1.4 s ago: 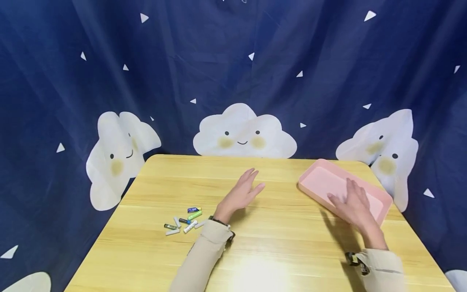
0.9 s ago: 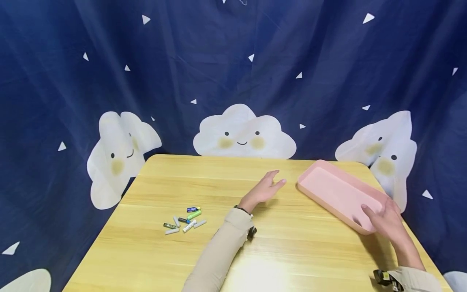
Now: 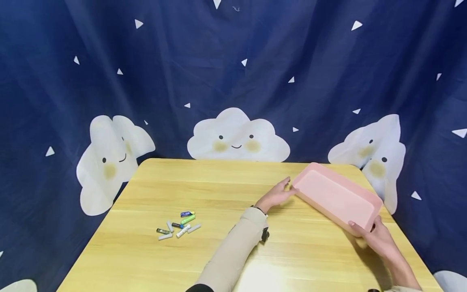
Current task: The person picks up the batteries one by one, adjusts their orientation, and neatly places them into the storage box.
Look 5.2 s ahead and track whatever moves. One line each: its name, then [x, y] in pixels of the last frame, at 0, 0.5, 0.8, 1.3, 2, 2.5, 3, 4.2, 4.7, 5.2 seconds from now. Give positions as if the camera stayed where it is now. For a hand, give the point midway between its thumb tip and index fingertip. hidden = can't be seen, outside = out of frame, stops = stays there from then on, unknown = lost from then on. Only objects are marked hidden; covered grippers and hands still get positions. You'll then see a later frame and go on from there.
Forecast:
pink plastic tray: [336, 199] [336, 199] [332, 198] [324, 196] [307, 192] [292, 189] [281, 187] [257, 188] stops
left hand: [293, 183] [297, 187] [295, 187] [288, 187] [272, 185] [259, 186] [249, 188] [226, 195] stops
right hand: [359, 219] [360, 221] [356, 220] [349, 217] [333, 211] [316, 205] [310, 200] [285, 197] [281, 201] [283, 196]

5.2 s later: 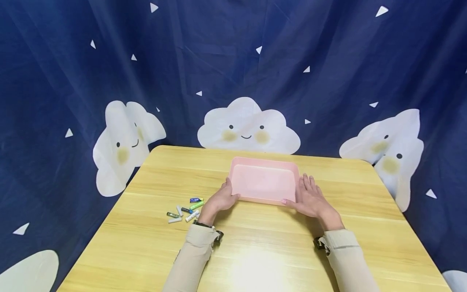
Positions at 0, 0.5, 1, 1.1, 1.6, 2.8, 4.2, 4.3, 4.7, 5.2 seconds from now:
left hand: [231, 186] [232, 187] [232, 190] [231, 190] [234, 189] [191, 198] [197, 199] stops

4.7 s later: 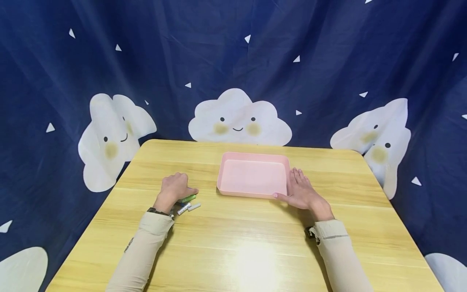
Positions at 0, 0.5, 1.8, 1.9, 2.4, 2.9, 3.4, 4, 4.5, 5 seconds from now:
blue and yellow battery: hidden [188, 186] [210, 166] [212, 166] [218, 163] [224, 166] [224, 169] stops
left hand: [189, 193] [186, 192] [210, 169] [212, 168] [218, 166] [224, 168] [224, 171] [223, 173] [222, 175] [220, 178]

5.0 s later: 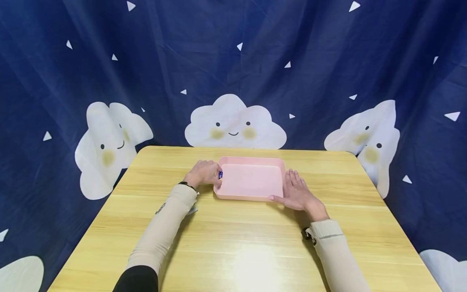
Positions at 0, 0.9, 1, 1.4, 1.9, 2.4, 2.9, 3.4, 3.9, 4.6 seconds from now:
green battery: [187, 202] [187, 202] [187, 202] [187, 202] [187, 202] [187, 202] [187, 202] [186, 203] [187, 199] [189, 193]
left hand: [217, 182] [216, 182] [216, 182] [219, 172] [208, 169] [192, 178] [182, 192] [185, 199] [187, 201] [188, 200]

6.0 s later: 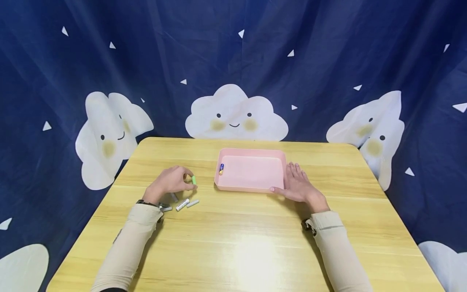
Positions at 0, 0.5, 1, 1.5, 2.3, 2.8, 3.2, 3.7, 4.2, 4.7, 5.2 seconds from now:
green battery: [193, 180] [191, 177] [185, 176] [186, 181] [194, 172] [212, 161] [222, 164] [224, 167] stops
black and blue battery: [178, 198] [178, 198] [178, 198] [178, 198] [178, 198] [178, 198] [178, 198] [178, 198] [178, 198] [189, 179] [198, 161]
left hand: [193, 184] [190, 184] [185, 179] [185, 187] [194, 175] [211, 163] [221, 166] [223, 171] [204, 150] [197, 163] [195, 167]

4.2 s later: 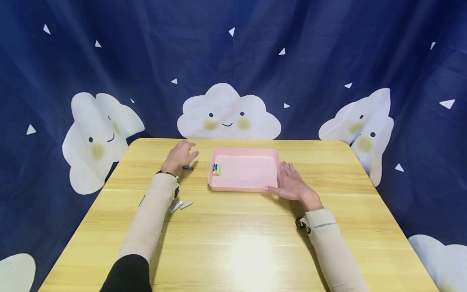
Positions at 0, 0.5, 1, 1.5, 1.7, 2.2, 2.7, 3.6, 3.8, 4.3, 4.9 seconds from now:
black and blue battery: [188, 168] [188, 166] [188, 163] [191, 161] [192, 161] [190, 161] [197, 156] [217, 160] [219, 161] [221, 166] [221, 169]
left hand: [197, 151] [190, 164] [188, 167] [189, 164] [190, 164] [188, 167] [198, 159] [216, 164] [219, 164] [221, 168] [220, 173]

